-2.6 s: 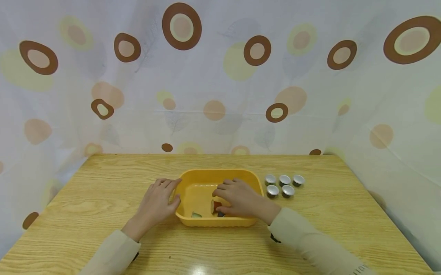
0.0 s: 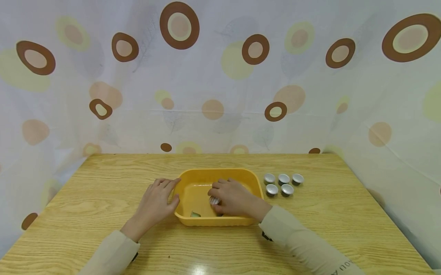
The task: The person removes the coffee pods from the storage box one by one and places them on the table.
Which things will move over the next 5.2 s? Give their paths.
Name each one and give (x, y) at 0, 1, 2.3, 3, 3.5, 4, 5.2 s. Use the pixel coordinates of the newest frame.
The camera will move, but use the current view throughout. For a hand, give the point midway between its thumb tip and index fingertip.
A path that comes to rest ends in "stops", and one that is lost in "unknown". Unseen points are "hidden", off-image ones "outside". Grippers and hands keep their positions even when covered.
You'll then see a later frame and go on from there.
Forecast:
brown coffee pod with striped foil lid: (215, 201) (225, 195) (255, 178) (272, 179) (285, 181) (296, 182) (302, 189)
right hand: (216, 198) (227, 194) (255, 178) (270, 177) (282, 180) (293, 181) (300, 188)

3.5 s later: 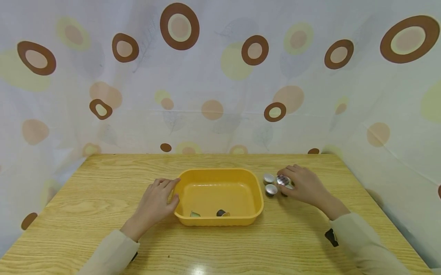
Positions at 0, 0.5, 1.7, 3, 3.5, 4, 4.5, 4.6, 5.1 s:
brown coffee pod with striped foil lid: (284, 181) (295, 182) (301, 189) stops
right hand: (281, 180) (292, 181) (299, 188) (300, 186) (292, 183) (280, 184) (267, 186) (265, 187) (253, 191)

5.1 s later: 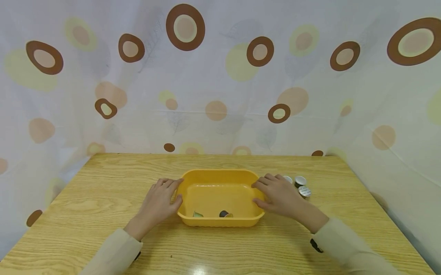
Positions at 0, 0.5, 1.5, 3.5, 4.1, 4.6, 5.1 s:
dark gray coffee pod: (225, 214) (225, 214) (225, 214) (227, 209) (227, 206) (232, 202) (240, 196)
right hand: (256, 192) (244, 197) (230, 205) (233, 209) (233, 206) (238, 202) (243, 196)

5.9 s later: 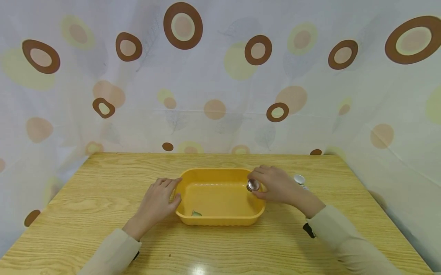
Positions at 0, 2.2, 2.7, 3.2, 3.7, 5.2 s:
dark gray coffee pod: (253, 185) (277, 200) stops
right hand: (254, 185) (276, 200) (276, 202) (276, 201) (277, 200) (257, 185)

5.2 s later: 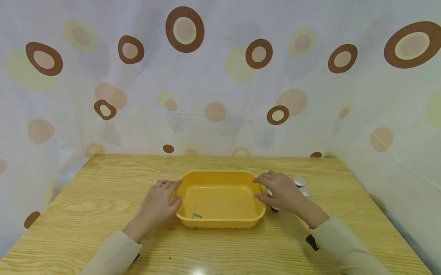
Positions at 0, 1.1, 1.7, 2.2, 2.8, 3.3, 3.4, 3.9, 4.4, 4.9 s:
right hand: (258, 187) (230, 202) (221, 208) (215, 210) (206, 211) (202, 213) (202, 213) (202, 211) (201, 213) (202, 215)

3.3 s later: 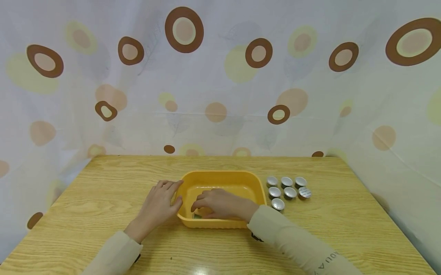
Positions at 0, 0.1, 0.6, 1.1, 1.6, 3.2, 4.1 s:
light green coffee pod: (197, 216) (197, 216) (197, 216) (201, 215) (200, 214) (211, 207) (229, 198)
right hand: (203, 213) (203, 213) (203, 212) (202, 214) (203, 215) (214, 205) (231, 198)

